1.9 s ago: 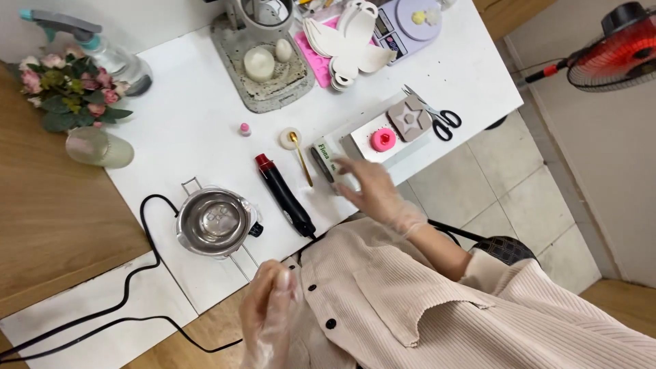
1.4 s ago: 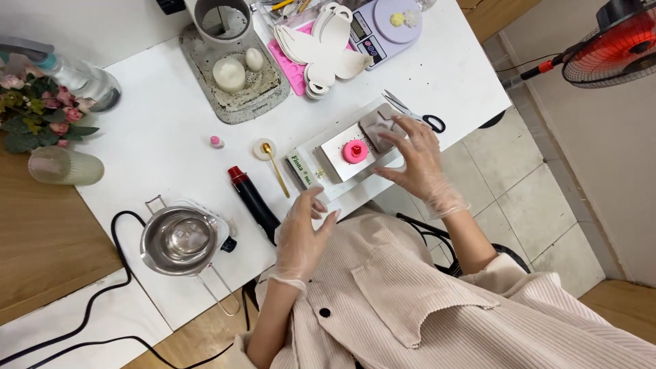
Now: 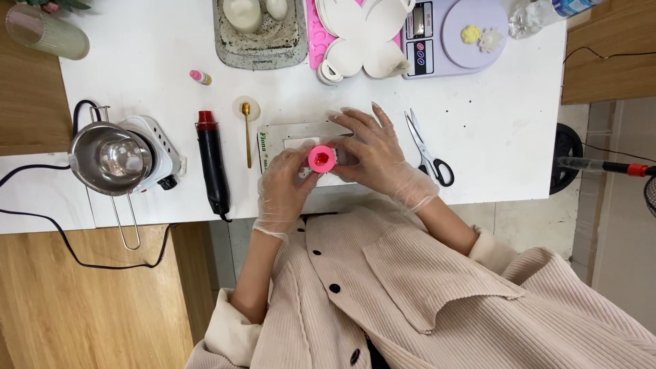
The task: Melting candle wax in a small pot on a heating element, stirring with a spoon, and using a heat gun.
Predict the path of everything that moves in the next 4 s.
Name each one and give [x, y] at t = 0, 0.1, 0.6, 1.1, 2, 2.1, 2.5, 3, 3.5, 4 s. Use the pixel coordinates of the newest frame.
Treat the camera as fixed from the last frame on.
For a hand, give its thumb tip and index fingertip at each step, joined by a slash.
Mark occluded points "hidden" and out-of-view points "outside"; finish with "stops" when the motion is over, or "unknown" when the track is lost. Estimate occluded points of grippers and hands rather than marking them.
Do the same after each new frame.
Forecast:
small steel melting pot: [110, 158] [110, 158] [110, 158] [110, 158] [151, 157] [147, 158] [144, 163] [148, 165] stops
gold spoon: [247, 133] [247, 133] [247, 133] [247, 133] [247, 133] [247, 133] [268, 129] [165, 135] [97, 163] [101, 167]
left hand: [321, 173]/[312, 143] [322, 172]/[314, 143] [324, 171]/[313, 143] [170, 192]/[143, 171] [141, 210]/[175, 202] [147, 210]/[179, 208] [155, 210]/[168, 226] [157, 211]/[173, 222] [161, 215]/[170, 217] [166, 215]/[175, 217]
right hand: [332, 173]/[329, 144] [333, 173]/[332, 144] [336, 173]/[333, 143] [306, 169]/[298, 145] [160, 196]/[159, 178] [155, 187]/[157, 175] [265, 141]/[280, 138] [187, 146]/[202, 145] [117, 168]/[115, 158] [111, 155]/[128, 158]

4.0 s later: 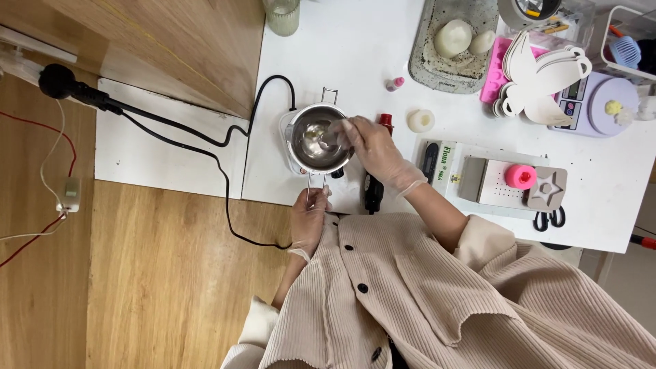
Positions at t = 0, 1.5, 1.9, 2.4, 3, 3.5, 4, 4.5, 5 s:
gold spoon: [328, 130] [333, 120] [323, 141] [333, 155] [337, 140] [342, 127] [357, 134] [354, 120] [338, 104]
left hand: [327, 191]/[328, 196] [316, 187]/[298, 163] [316, 188]/[298, 163] [316, 188]/[299, 164] [316, 187]/[299, 164] [310, 187]/[295, 162] [295, 178]/[281, 157] [284, 170]/[276, 143] [287, 173]/[281, 148]
right hand: [348, 122]/[343, 128] [343, 112]/[344, 119] [336, 128]/[335, 128] [342, 154]/[341, 147] [351, 145]/[352, 139] [361, 129]/[357, 128] [372, 138]/[366, 134] [375, 123]/[366, 124] [364, 105]/[352, 106]

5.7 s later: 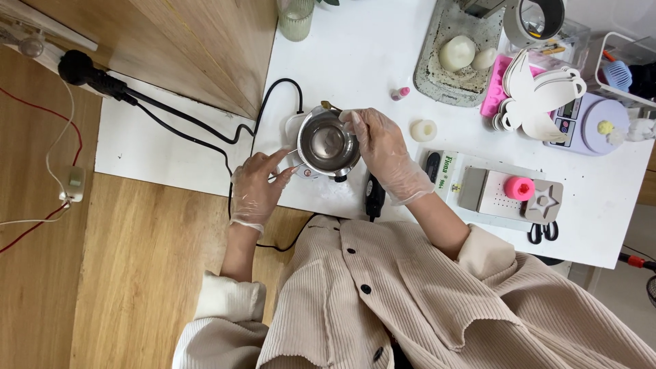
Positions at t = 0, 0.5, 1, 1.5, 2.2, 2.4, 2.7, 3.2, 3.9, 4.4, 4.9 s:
gold spoon: [337, 110] [338, 104] [340, 98] [344, 95] [339, 96] [337, 96] [333, 107] [344, 104] [349, 107] [336, 114] [334, 111]
left hand: [295, 173]/[288, 150] [295, 173]/[288, 150] [294, 172]/[288, 152] [293, 173]/[289, 151] [294, 173]/[289, 152] [293, 173]/[287, 152] [293, 173]/[287, 152] [290, 170]/[286, 148] [293, 178]/[287, 154] [315, 186]/[308, 161] [320, 186]/[310, 166]
right hand: [353, 116]/[348, 117] [354, 91]/[352, 105] [342, 78]/[347, 91] [357, 67]/[352, 85] [353, 63]/[349, 78] [348, 64]/[345, 82] [344, 97]/[341, 99] [359, 106]/[354, 101] [362, 103]/[358, 105] [348, 103]/[349, 111] [347, 97]/[347, 107]

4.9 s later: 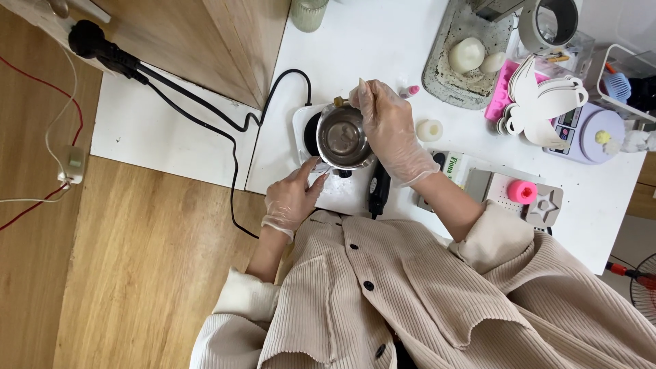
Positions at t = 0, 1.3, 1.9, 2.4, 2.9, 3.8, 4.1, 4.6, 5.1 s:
right hand: [362, 86]/[360, 97] [361, 100]/[360, 107] [366, 108]/[363, 106] [361, 96]/[361, 97] [356, 97]/[357, 98] [365, 84]/[362, 90] [367, 77]/[361, 89] [365, 82]/[359, 94] [359, 103]/[355, 106]

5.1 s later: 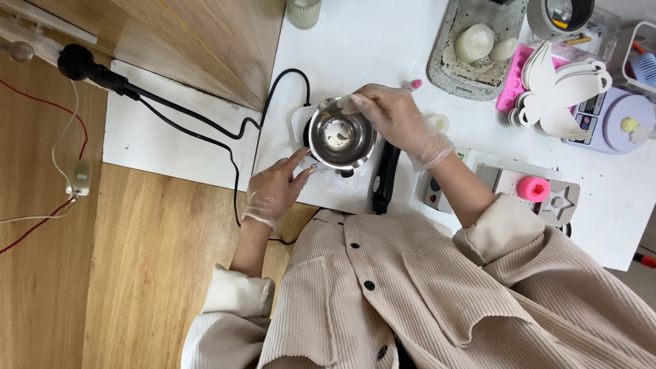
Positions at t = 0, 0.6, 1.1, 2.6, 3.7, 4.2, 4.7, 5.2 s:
gold spoon: [341, 101] [344, 97] [348, 93] [338, 101] [335, 110] [339, 129] stops
left hand: [313, 170]/[305, 149] [312, 170]/[303, 149] [314, 172]/[305, 149] [313, 172]/[304, 150] [310, 170]/[301, 145] [301, 163]/[300, 140] stops
right hand: [353, 101]/[350, 104] [359, 93]/[356, 95] [364, 71]/[361, 84] [349, 88]/[349, 94] [347, 120]/[343, 111] [351, 141]/[346, 129] stops

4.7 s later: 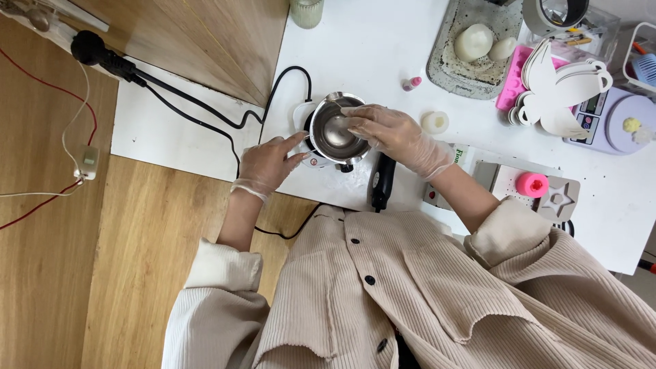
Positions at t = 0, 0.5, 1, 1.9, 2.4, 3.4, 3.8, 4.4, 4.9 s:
gold spoon: [344, 121] [346, 124] [346, 131] [343, 132] [340, 129] [343, 129] [352, 120] [346, 124] [365, 117]
left hand: [306, 159]/[304, 136] [306, 158]/[305, 135] [306, 158]/[304, 134] [305, 159]/[303, 136] [305, 158]/[304, 134] [305, 159]/[303, 136] [305, 159]/[303, 135] [306, 160]/[303, 137] [321, 174]/[310, 170]
right hand: [354, 135]/[350, 122] [355, 135]/[348, 121] [354, 142]/[348, 127] [352, 141]/[340, 123] [355, 142]/[340, 130] [354, 141]/[343, 128] [358, 126]/[357, 117] [349, 133]/[345, 123] [371, 113]/[365, 108]

